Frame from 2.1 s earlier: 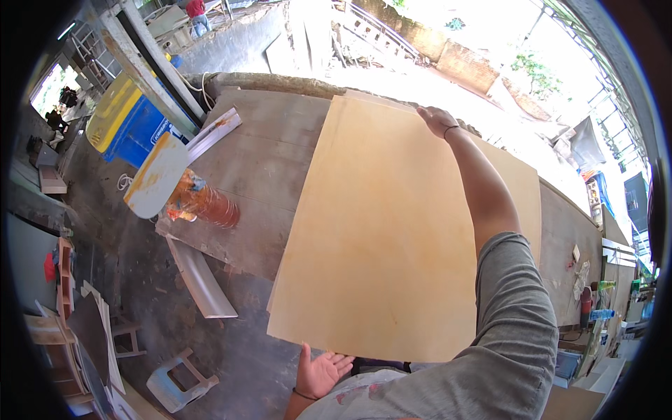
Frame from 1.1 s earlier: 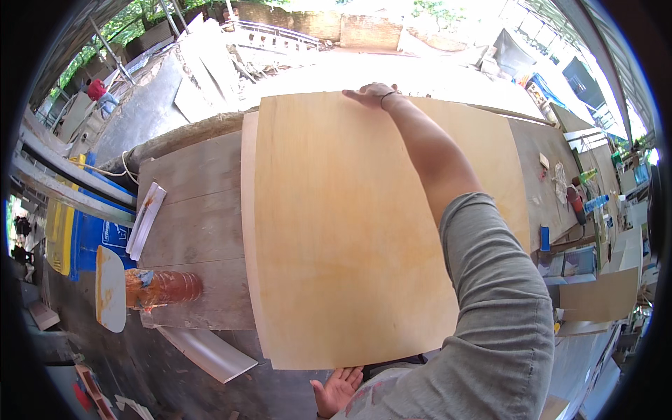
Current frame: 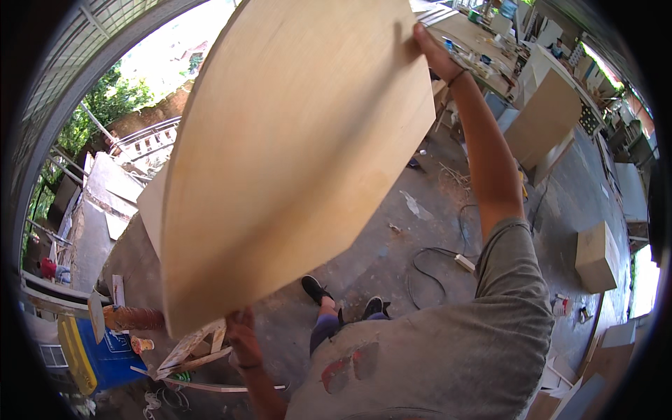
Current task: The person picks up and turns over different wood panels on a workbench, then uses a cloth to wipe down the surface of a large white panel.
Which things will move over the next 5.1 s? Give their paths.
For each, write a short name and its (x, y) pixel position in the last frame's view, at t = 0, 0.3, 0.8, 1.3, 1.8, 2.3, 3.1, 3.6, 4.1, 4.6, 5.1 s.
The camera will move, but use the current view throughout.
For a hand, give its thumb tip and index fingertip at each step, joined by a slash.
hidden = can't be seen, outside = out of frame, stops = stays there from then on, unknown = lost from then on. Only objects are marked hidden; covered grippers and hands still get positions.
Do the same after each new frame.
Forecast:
light plywood panel: (299, 147) (399, 164) (440, 239) (461, 208) (459, 157) (437, 133) (428, 127) (420, 133) (419, 136) (425, 134) (426, 134)
left hand: (227, 337)/(229, 301) (221, 304)/(208, 258) (347, 249)/(328, 226) (388, 220)/(365, 202) (405, 185)/(375, 175) (401, 163)/(384, 172) (385, 162)/(380, 173) (370, 168)/(369, 182) (368, 175)/(368, 188) (374, 180)/(370, 187) (370, 175)/(367, 185)
right hand: (414, 29)/(410, 24) (551, 141)/(522, 117) (537, 263)/(528, 253) (555, 219)/(546, 213) (545, 139)/(531, 136) (487, 101)/(477, 106) (457, 96)/(451, 104) (453, 97)/(447, 105) stops

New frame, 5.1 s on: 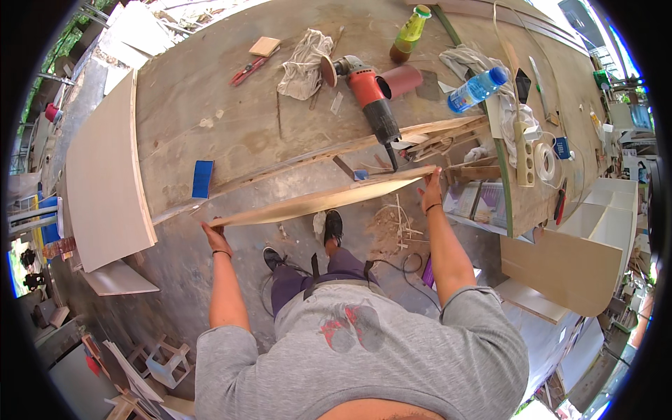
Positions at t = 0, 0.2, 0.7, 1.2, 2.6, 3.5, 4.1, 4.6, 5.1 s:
light plywood panel: (326, 201) (324, 195) (318, 195) (298, 214) hidden hidden hidden hidden hidden
light plywood panel with a dark seam: (118, 279) (118, 279) (118, 279) (118, 279) (118, 279) (118, 279) (118, 279) (102, 275) (106, 270)
left hand: (200, 222)/(213, 216) (198, 211)/(210, 205) (199, 193)/(204, 192) (219, 189)/(224, 182) (205, 341)/(207, 337) (128, 329)/(130, 323) (148, 333)/(149, 330) (160, 338)/(162, 334) (152, 335)/(157, 332)
right hand: (439, 167)/(426, 165) (437, 157)/(426, 158) (435, 144)/(429, 151) (418, 229)/(411, 229) (188, 341)/(187, 338) (122, 321)/(123, 319) (95, 282)/(93, 276) (102, 281)/(100, 274) (97, 267)/(102, 261)

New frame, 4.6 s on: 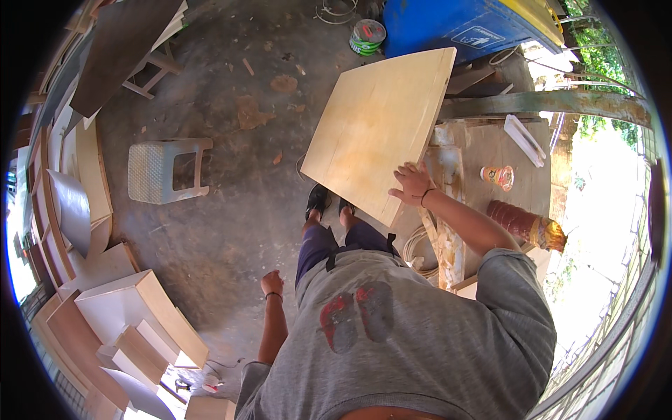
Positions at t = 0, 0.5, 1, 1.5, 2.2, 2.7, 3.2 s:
light plywood panel with a dark seam: (376, 131) (375, 129) (364, 119) (376, 127) (481, 232) (479, 356) (481, 377)
left hand: (274, 270)/(281, 272) (283, 270)/(284, 267) (284, 248)/(297, 248) (294, 212)/(313, 201) (291, 268)/(317, 253) (363, 341)/(392, 331) (411, 353)/(428, 348)
right hand: (393, 191)/(399, 170) (404, 147)/(403, 149) (382, 128)/(381, 123) (438, 189)/(432, 160) (451, 399)/(463, 392) outside/(425, 417) outside/(421, 419)

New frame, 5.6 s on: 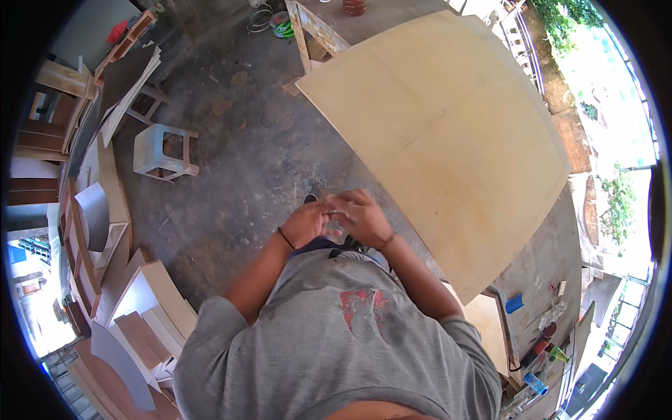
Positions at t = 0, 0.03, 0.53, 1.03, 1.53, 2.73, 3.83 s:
left hand: (327, 203)/(339, 203) (318, 202)/(333, 202) (231, 188)/(248, 192) (239, 230)/(245, 234) (239, 193)/(252, 200) (258, 170)/(265, 183) (252, 146)/(258, 147)
right hand: (338, 216)/(335, 205) (329, 212)/(324, 202) (255, 166)/(259, 163) (322, 89)/(334, 71) (247, 156)/(241, 133) (439, 344)/(438, 349) (353, 200)/(350, 201)

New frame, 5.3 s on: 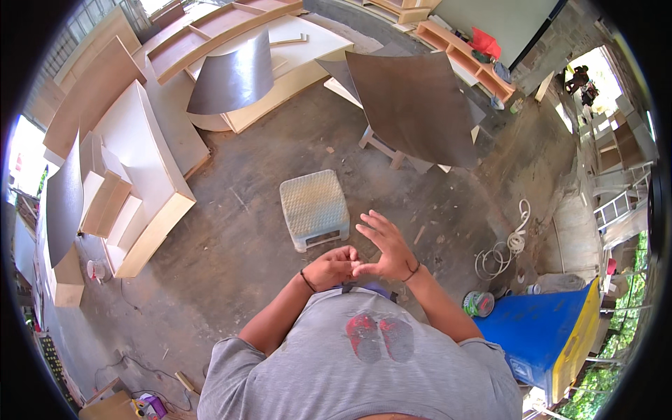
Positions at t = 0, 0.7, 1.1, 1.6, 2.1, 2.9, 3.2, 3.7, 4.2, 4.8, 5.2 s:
dark brown laminate sheet with pale back: (415, 105) (409, 111) (418, 92) (433, 29) (293, 50) (195, 242) (211, 275) (186, 356) (188, 352) (205, 402) outside
left hand: (355, 264)/(354, 259) (344, 310)/(353, 314) (361, 301)/(368, 307) (367, 305)/(375, 309) (377, 323)/(387, 319) (271, 409)/(271, 384) (290, 400)/(292, 375) outside/(268, 404) outside outside outside
right hand: (357, 271)/(362, 227) (371, 146)/(371, 128) (422, 84)/(425, 88) outside outside (177, 47)/(174, 34) (93, 137)/(91, 126) (49, 322)/(50, 321) (73, 282)/(75, 283) (92, 292)/(96, 295) (65, 343)/(65, 343)

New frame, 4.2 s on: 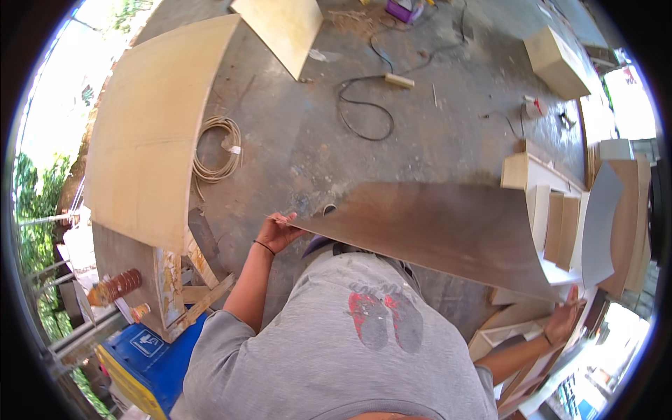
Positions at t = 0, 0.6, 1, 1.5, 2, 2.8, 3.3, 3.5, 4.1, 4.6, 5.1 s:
dark brown laminate sheet with pale back: (441, 231) (394, 141) (413, 68) (403, 11) outside (102, 95) (131, 88) (134, 94) (136, 96) (135, 108) (150, 106)
left hand: (282, 218)/(283, 220) (287, 113)/(298, 100) (281, 68)/(285, 43) (251, 79)/(256, 61) (159, 113)/(156, 94) (139, 250)/(130, 252) (135, 244)/(126, 242) (140, 245)/(129, 242) (147, 251)/(138, 249) (147, 256)/(140, 255) (154, 259)/(148, 258)
right hand: (573, 308)/(575, 289) (561, 204)/(556, 203) (595, 131)/(591, 116) unknown

